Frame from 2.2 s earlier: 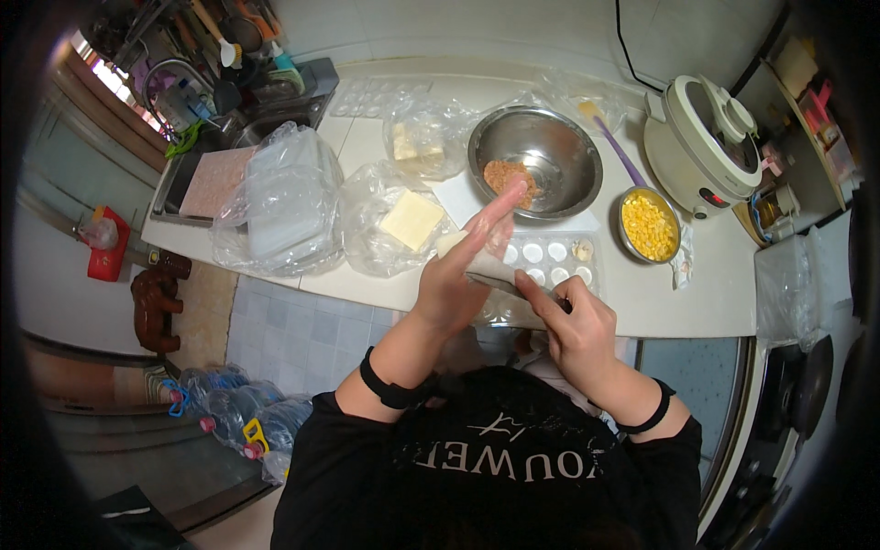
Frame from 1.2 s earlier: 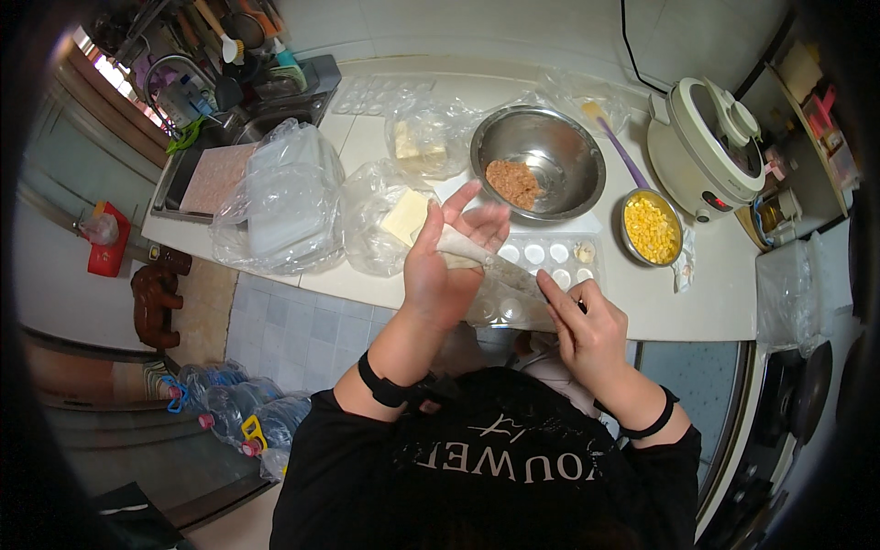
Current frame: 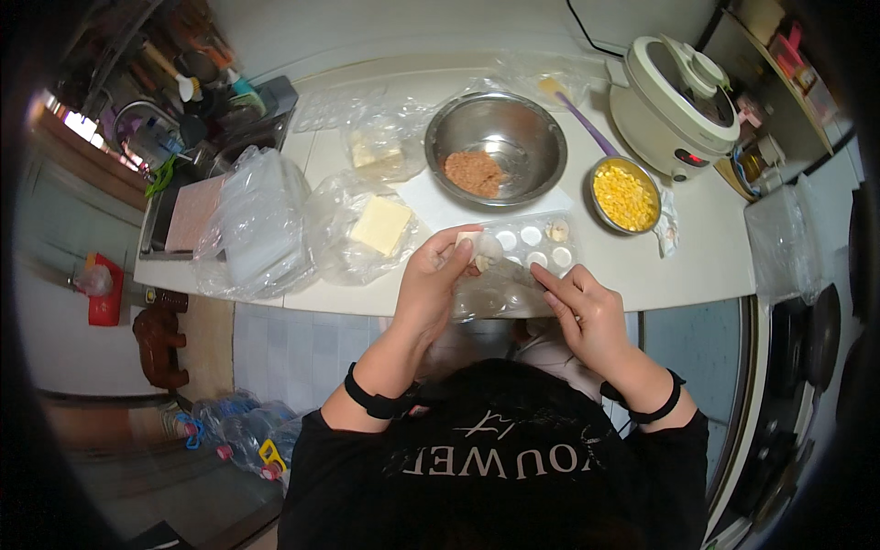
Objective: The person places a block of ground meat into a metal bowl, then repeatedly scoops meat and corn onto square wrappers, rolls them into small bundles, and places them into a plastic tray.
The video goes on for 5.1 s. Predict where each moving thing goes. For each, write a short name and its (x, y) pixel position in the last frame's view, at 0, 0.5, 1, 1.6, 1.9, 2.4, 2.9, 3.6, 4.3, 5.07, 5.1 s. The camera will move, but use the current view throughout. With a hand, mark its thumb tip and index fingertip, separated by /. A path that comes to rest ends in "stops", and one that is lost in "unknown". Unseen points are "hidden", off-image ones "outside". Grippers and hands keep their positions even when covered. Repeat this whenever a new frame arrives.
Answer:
metal filling spreader with dark handle: (529, 279) (572, 254) (553, 240) (602, 247) (609, 257) (602, 254) (599, 253) (575, 177) (523, 175) (515, 185) (516, 184)
square wonton wrapper: (480, 250) (532, 234) (532, 233) (527, 232) stops
square wonton wrapper: (381, 225) (381, 225) (381, 225) (381, 225) (381, 225) (393, 214) (390, 219) (340, 178) (426, 210) stops
left hand: (469, 236)/(478, 241) (521, 237)/(517, 234) (525, 246)/(512, 242) (510, 242)/(504, 236) (392, 234)/(392, 233) (397, 234)/(388, 224) (385, 224)/(382, 226) (306, 186)/(336, 159) (397, 192)/(421, 186) (404, 196)/(428, 191) (404, 197)/(428, 191)
right hand: (549, 298)/(535, 271) (587, 273)/(579, 253) (572, 254)/(568, 249) (625, 258)/(618, 246) (631, 271)/(624, 256) (623, 267)/(617, 254) (622, 266)/(615, 252) (600, 188)/(590, 176) (546, 172)/(536, 175) (527, 180)/(515, 179) (526, 179)/(514, 179)

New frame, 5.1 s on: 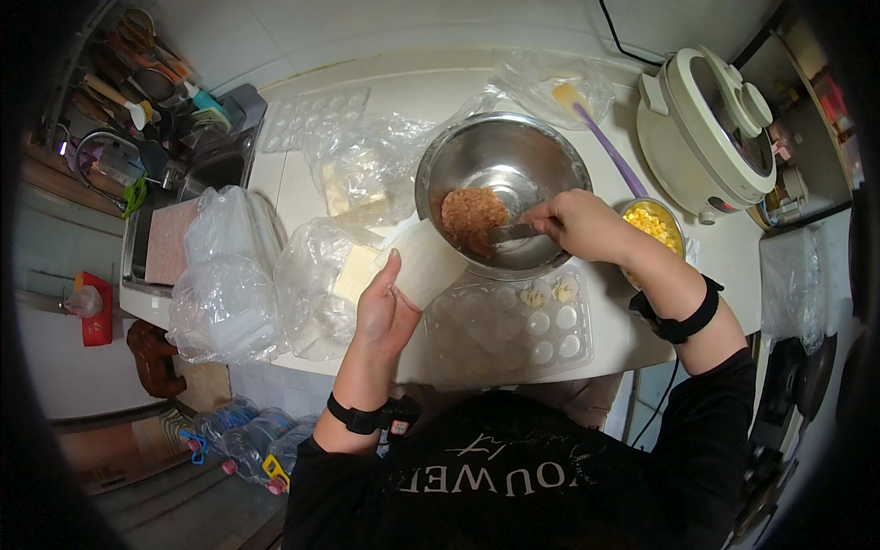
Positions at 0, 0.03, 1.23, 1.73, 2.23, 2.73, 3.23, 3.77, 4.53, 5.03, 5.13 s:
metal filling spreader with dark handle: (525, 231) (526, 231) (540, 248) (514, 308) (509, 296) (538, 232) (501, 226) (511, 222) (473, 313) (466, 331) (465, 315)
square wonton wrapper: (426, 263) (427, 263) (426, 316) (394, 354) (384, 351) (398, 283) (417, 260) (397, 277) (362, 359) (367, 369) (380, 380)
dollop of ground meat: hidden hidden (481, 227) (421, 273) (414, 270) (401, 259) (407, 263) (401, 263) (396, 281) (399, 289) (412, 297)
left hand: (392, 250)/(421, 236) (392, 250)/(421, 236) (401, 241)/(448, 212) (372, 260)/(433, 220) (363, 264)/(422, 225) (354, 254)/(395, 227) (367, 250)/(406, 233) (359, 253)/(401, 229) (343, 278)/(399, 238) (350, 282)/(406, 245) (355, 284)/(413, 249)
right hand: (540, 226)/(525, 223) (538, 226)/(524, 223) (578, 275)/(546, 241) (566, 337)/(514, 312) (558, 334)/(509, 306) (576, 248)/(551, 227) (534, 235)/(505, 220) (536, 235)/(509, 214) (537, 338)/(477, 317) (533, 356)/(474, 336) (538, 346)/(480, 324)

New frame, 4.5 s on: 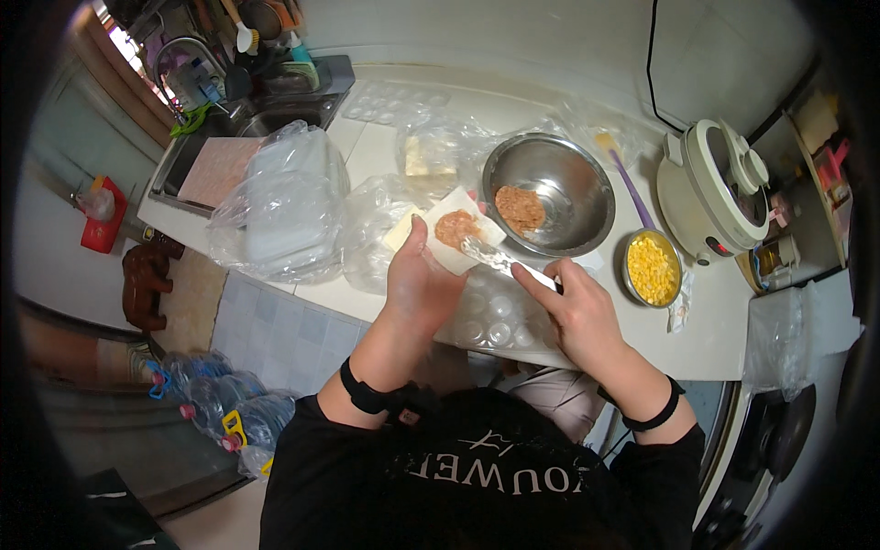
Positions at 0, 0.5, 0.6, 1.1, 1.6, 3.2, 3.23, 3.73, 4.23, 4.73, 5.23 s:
metal filling spreader with dark handle: (514, 267) (510, 273) (512, 260) (510, 264) (541, 270) (507, 266) (507, 266) (525, 269) (491, 239) (484, 241) (489, 248)
square wonton wrapper: (459, 231) (457, 239) (467, 245) (460, 240) (513, 294) (478, 271) (478, 271) (497, 272) (507, 284) (502, 284) (503, 292)
dollop of ground meat: (457, 230) (456, 238) (466, 245) (459, 239) (512, 292) (479, 270) (479, 270) (498, 270) (505, 279) (500, 280) (503, 292)
pinch of corn kernels: hidden hidden hidden hidden hidden hidden hidden (635, 262) (508, 285) (500, 281) (502, 290)
left hand: (417, 213)/(468, 198) (420, 218)/(470, 206) (424, 221)/(478, 208) (414, 221)/(462, 204) (488, 257)/(521, 260) (451, 241)/(487, 236) (451, 241)/(487, 236) (471, 240)/(508, 241) (484, 250)/(528, 257) (475, 252)/(524, 252) (472, 257)/(522, 265)
right hand: (559, 302)/(520, 266) (557, 310)/(519, 273) (562, 303)/(525, 264) (546, 289)/(539, 276) (554, 296)/(555, 270) (647, 280)/(645, 280) (647, 282)/(645, 283) (638, 271)/(641, 265) (533, 280)/(528, 271) (526, 279)/(514, 261) (541, 300)/(524, 274)

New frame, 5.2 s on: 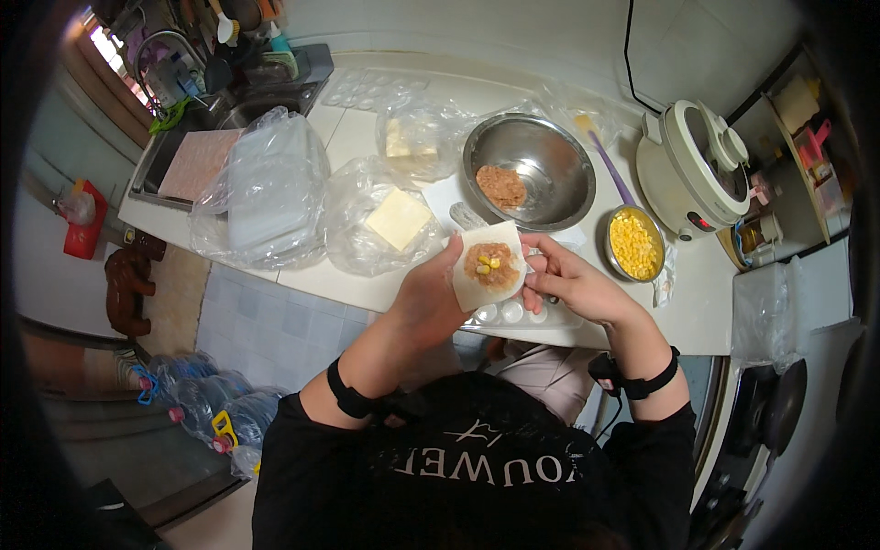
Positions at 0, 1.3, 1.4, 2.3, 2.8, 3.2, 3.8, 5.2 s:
metal filling spreader with dark handle: (473, 223) (545, 224) (541, 229) (504, 248) (509, 256) (502, 282) (493, 287) (503, 297)
square wonton wrapper: (490, 265) (472, 255) (476, 263) (469, 273) (459, 270) (457, 267) (461, 268) (481, 275)
dollop of ground meat: (490, 265) (472, 252) (474, 262) (472, 270) hidden hidden hidden hidden
pinch of corn kernels: (488, 264) (471, 249) (473, 257) hidden hidden hidden hidden hidden
left hand: (457, 231)/(507, 239) (438, 223)/(485, 225) (446, 227)/(491, 235) (454, 230)/(490, 225) (431, 218)/(480, 216) (427, 207)/(487, 206) (421, 211)/(493, 217) (463, 208)/(546, 213)
right hand: (528, 273)/(509, 249) (556, 257)/(539, 251) (553, 252)/(533, 249) (492, 276)/(491, 265) (531, 274)/(500, 276) (527, 287)/(522, 305) (523, 294)/(513, 295) (539, 318)/(514, 282)

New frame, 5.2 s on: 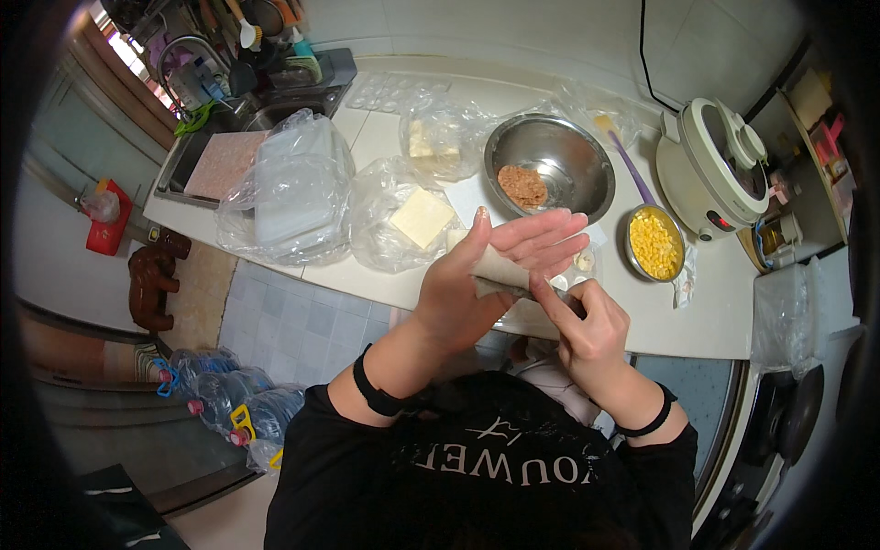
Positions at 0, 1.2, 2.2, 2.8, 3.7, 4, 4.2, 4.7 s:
metal filling spreader with dark handle: (521, 291) (531, 282) (529, 288) (572, 273) (556, 269) (552, 269) (556, 269) (608, 276)
square wonton wrapper: (498, 268) (460, 247) (489, 259) (541, 248) (539, 260) (536, 261) (537, 260) (528, 265)
left hand: (480, 203)/(562, 208) (449, 201)/(478, 171) (481, 225)/(502, 232) (527, 251)/(524, 244) (531, 265)/(517, 262) (527, 269)/(512, 266) stops
right hand: (556, 314)/(531, 276) (553, 305)/(538, 271) (548, 306)/(534, 278) (588, 297)/(580, 271) (570, 284)/(567, 279) (567, 284)/(568, 280) (569, 286)/(569, 280) (622, 289)/(620, 279)

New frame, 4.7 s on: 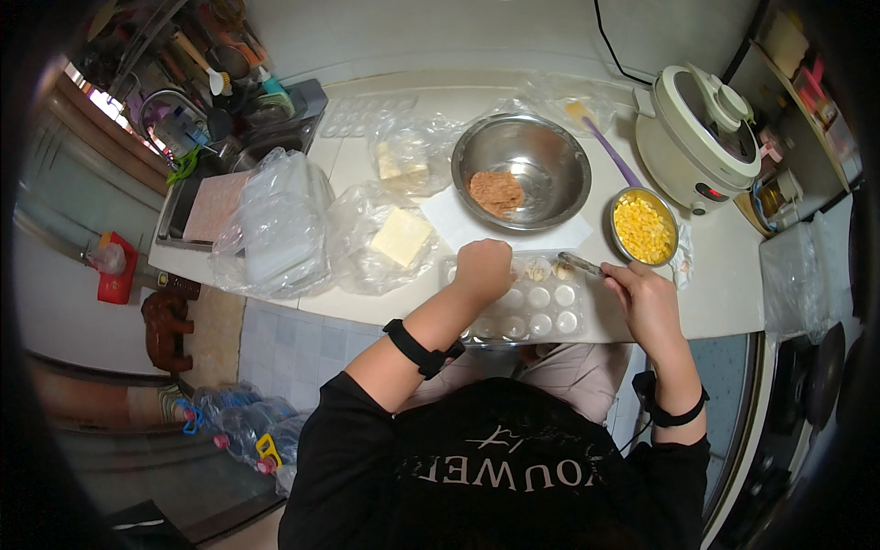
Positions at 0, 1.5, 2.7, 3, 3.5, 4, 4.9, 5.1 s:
metal filling spreader with dark handle: (594, 269) (621, 268) (541, 200) (534, 204) (519, 209) (529, 186) (508, 259) (488, 242)
square wonton wrapper: (401, 236) (385, 223) (402, 240) (403, 240) (405, 240) (402, 236) (437, 225) (459, 237)
dollop of ground meat: hidden hidden hidden hidden hidden (476, 167) (434, 227) (455, 238)
left hand: (513, 276)/(498, 270) (374, 204)/(376, 201) (378, 227)/(401, 215) (378, 227)/(402, 215) (379, 228)/(405, 216) (373, 223)/(400, 209) (397, 211)/(445, 183) (412, 217)/(468, 193)
right hand: (610, 281)/(608, 271) (628, 284)/(620, 276) (565, 206)/(547, 196) (548, 204)/(536, 200) (527, 206)/(517, 201) (534, 184)/(519, 180) (551, 295)/(508, 257) (549, 281)/(495, 248)

